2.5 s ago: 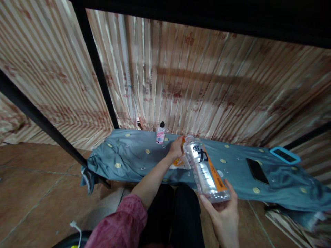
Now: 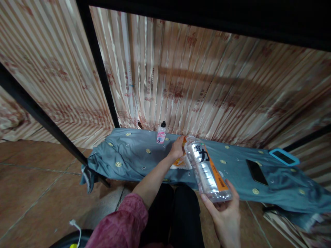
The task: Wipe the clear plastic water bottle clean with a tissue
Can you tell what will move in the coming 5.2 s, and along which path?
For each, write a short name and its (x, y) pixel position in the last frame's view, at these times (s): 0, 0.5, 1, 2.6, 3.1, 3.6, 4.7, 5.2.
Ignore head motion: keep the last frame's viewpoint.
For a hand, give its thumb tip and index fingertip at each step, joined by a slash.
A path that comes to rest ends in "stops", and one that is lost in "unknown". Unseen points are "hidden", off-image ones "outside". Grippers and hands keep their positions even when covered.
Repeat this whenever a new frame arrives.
clear plastic water bottle with orange label: (207, 170) (207, 170) (207, 170) (207, 173) (205, 176) (169, 174) (154, 146) (152, 147)
right hand: (202, 189)/(225, 180) (202, 189)/(226, 180) (202, 188)/(226, 180) (215, 195)/(213, 187) (221, 200)/(211, 187) (183, 195)/(173, 188) (195, 188)/(193, 186) (197, 189)/(195, 187)

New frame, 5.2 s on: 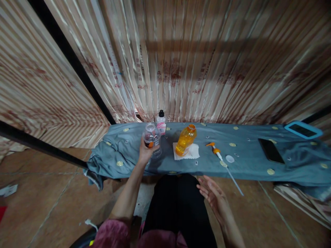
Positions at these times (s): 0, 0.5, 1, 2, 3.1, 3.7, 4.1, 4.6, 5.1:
clear plastic water bottle with orange label: (153, 141) (153, 141) (153, 141) (151, 141) (196, 145) (213, 157) (216, 162) (216, 160) (219, 160)
left hand: (159, 145)/(149, 136) (161, 152)/(151, 139) (161, 152)/(150, 142) (161, 151)/(152, 145) (206, 172)/(193, 154) (190, 151)/(185, 141) unknown
right hand: (207, 181)/(204, 177) (208, 185)/(204, 180) (207, 189)/(204, 183) (195, 186)/(197, 182) (200, 173)/(192, 162) (222, 178)/(209, 168) (225, 178)/(217, 173) (228, 175)/(220, 172) (233, 173)/(227, 168)

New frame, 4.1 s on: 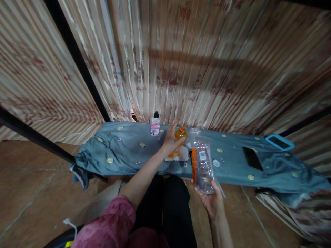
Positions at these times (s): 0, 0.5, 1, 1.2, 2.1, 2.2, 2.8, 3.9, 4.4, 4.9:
clear plastic water bottle with orange label: (202, 163) (202, 162) (205, 161) (206, 162) (205, 164) (206, 165) (205, 166) (207, 167) stops
right hand: (208, 178)/(203, 175) (211, 175)/(206, 173) (216, 174)/(212, 170) (216, 175)/(213, 169) (219, 183)/(212, 174) (218, 184)/(211, 175) (214, 188)/(212, 176) (214, 192)/(217, 177) (217, 192)/(219, 177) (216, 192)/(220, 178)

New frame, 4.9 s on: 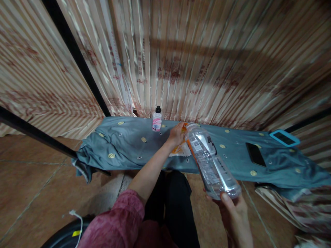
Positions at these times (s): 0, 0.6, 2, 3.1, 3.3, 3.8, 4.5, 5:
right hand: (219, 189)/(224, 174) (219, 190)/(225, 176) (221, 188)/(229, 174) (219, 186)/(228, 178) stops

